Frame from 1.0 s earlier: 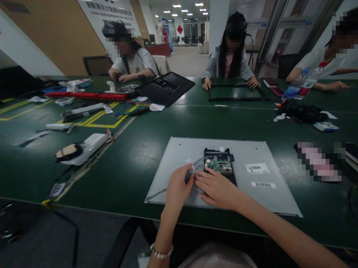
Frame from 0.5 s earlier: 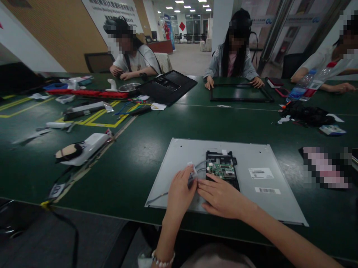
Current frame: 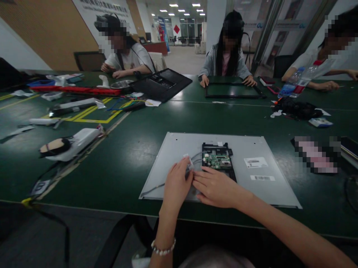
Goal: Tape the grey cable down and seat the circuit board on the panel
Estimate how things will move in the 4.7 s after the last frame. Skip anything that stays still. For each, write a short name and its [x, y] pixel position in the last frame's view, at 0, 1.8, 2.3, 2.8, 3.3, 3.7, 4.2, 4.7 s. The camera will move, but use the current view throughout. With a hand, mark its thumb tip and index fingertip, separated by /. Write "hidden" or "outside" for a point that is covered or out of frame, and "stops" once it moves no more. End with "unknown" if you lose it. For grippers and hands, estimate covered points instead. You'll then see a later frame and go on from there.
grey cable: [189, 170] [192, 170] [192, 172] [196, 173] [185, 173] stops
strip of white tape: [189, 162] [195, 169] [195, 172] [197, 176] [191, 161] [172, 157] [148, 147] hidden
left hand: [190, 171]/[192, 160] [195, 173]/[196, 166] [195, 174]/[197, 169] [200, 179]/[202, 169] [191, 173]/[197, 170] [161, 165]/[166, 161] [137, 149]/[140, 147] unknown

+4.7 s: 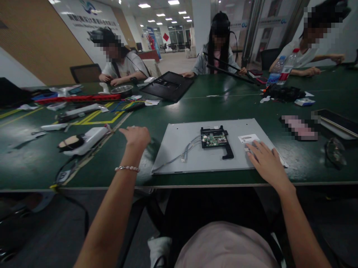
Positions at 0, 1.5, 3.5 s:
grey metal display panel: [215, 144] [215, 144] [173, 140]
strip of white tape: [216, 127] [170, 116] hidden
right hand: [250, 155]/[247, 146] [250, 154]/[247, 146] [190, 162]/[195, 144]

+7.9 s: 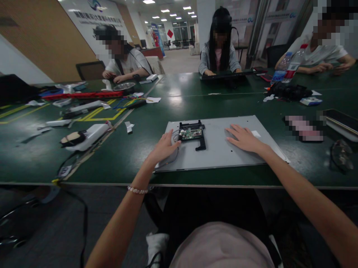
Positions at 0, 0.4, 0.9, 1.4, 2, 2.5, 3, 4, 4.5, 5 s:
green circuit board in black bracket: [191, 132] [192, 132] [198, 133] [209, 138] [212, 138] stops
left hand: [181, 142]/[174, 130] [187, 145]/[188, 123] [191, 145]/[196, 129] [203, 150]/[207, 129] [202, 150]/[206, 128] [203, 151]/[206, 130] [204, 152]/[205, 131] [139, 128]/[135, 125] unknown
right hand: [228, 139]/[225, 130] [228, 139]/[226, 130] [228, 138]/[225, 129] [227, 138]/[225, 130] [228, 136]/[226, 128] [216, 146]/[211, 124] [217, 146]/[213, 125] [217, 147]/[215, 127] stops

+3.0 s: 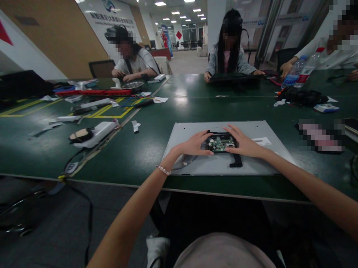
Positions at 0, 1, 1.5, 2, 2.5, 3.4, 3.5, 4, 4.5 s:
strip of white tape: [136, 130] hidden hidden [137, 125] [156, 118] [225, 123] [226, 123] [226, 125] [224, 126]
strip of white tape: [135, 124] hidden hidden [134, 123] [158, 124] [227, 127] stops
left hand: [212, 156]/[214, 134] [146, 127]/[142, 124] unknown
right hand: [226, 150]/[223, 128] [227, 152]/[224, 130] [226, 152]/[223, 130] [226, 152]/[223, 132] [227, 152]/[224, 131] [228, 127]/[227, 127] stops

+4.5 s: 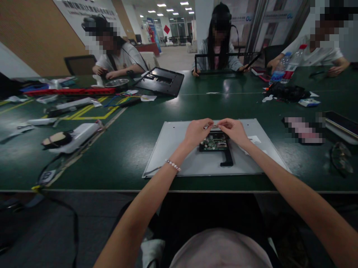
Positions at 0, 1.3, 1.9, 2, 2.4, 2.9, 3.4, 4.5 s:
strip of white tape: [213, 124] [200, 121] [200, 120] [200, 120] [200, 120] [199, 120] hidden hidden
left hand: [210, 127]/[213, 125] [196, 123]/[201, 121] [196, 123]/[201, 120] [196, 123]/[200, 120] [196, 122]/[200, 120] [195, 123]/[200, 120] [201, 127]/[206, 124] [207, 129]/[212, 116]
right hand: [219, 127]/[218, 126] [222, 131]/[216, 132] [220, 131]/[215, 132] [221, 131]/[215, 132] [220, 131]/[216, 131] [222, 129]/[217, 130] [214, 131]/[209, 124] [213, 132]/[211, 124]

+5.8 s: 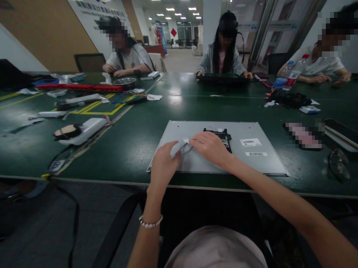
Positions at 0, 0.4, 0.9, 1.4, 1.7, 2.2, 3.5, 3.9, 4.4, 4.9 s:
grey metal display panel: [216, 147] [216, 147] [216, 147] [216, 147] [216, 147] [216, 147] [172, 139] [168, 138] stops
green circuit board in black bracket: [218, 139] [218, 139] [218, 139] [218, 139] [218, 139] [218, 139] [170, 135] [166, 134] [155, 124] [157, 124]
grey cable: [183, 149] [180, 152] [182, 151] [188, 149] [187, 151] [185, 152] [134, 142] stops
strip of white tape: [187, 144] [186, 145] [186, 145] [186, 145] [187, 147] [189, 148] [140, 139] stops
left hand: [178, 151]/[180, 143] [179, 156]/[183, 148] [182, 153]/[186, 146] [187, 152]/[190, 152] [189, 153]/[190, 147] [189, 150]/[189, 142] [177, 148]/[177, 141] [175, 147]/[168, 135] [167, 131]/[161, 126] [164, 132]/[158, 125]
right hand: [194, 145]/[190, 147] [193, 153]/[191, 154] [194, 153]/[193, 154] [194, 159]/[193, 159] [194, 175]/[192, 161] [255, 153]/[250, 138] [205, 146]/[203, 135] unknown

